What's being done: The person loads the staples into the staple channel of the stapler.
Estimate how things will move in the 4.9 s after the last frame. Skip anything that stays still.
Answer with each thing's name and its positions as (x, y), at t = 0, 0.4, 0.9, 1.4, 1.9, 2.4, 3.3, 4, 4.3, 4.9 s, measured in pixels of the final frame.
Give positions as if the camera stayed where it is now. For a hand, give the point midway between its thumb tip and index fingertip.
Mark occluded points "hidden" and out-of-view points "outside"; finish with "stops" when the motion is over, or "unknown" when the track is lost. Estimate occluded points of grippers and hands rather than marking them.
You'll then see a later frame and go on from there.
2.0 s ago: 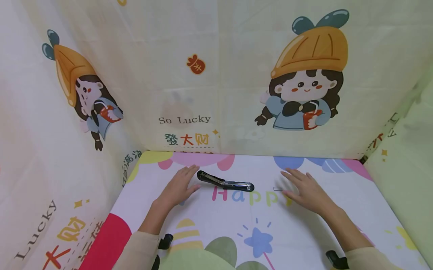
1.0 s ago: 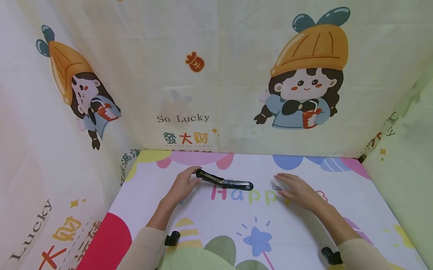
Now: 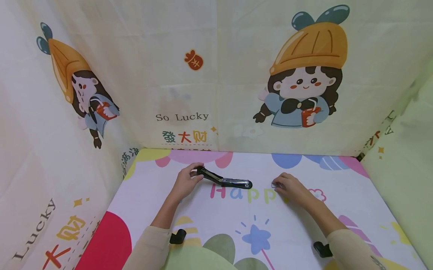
strip of staples: (275, 187) (275, 186) (275, 186) (270, 184) (258, 181) (244, 179) (231, 179) (227, 180) stops
right hand: (275, 188) (275, 188) (275, 189) (271, 187) (259, 184) (245, 182) (231, 182) stops

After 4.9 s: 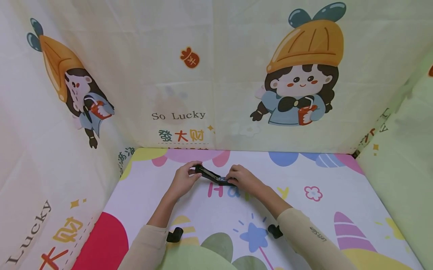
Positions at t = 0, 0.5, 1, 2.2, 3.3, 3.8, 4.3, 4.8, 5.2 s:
black stapler: (221, 180) (220, 180) (220, 180) (222, 180) (221, 180) (226, 179) (229, 179) (232, 178) (234, 178)
left hand: (201, 170) (201, 170) (201, 170) (201, 170) (202, 170) (211, 169) (220, 170) (230, 172) (235, 175)
right hand: (227, 183) (227, 183) (227, 184) (239, 185) (246, 185) stops

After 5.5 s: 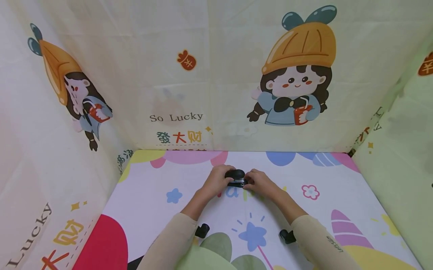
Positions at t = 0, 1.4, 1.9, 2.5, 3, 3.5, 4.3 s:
left hand: (235, 175) (237, 179) (237, 181) (237, 181) (237, 180) (236, 178) (221, 169)
right hand: (244, 185) (244, 185) (244, 185) (244, 185) (244, 185) (244, 185) (260, 174)

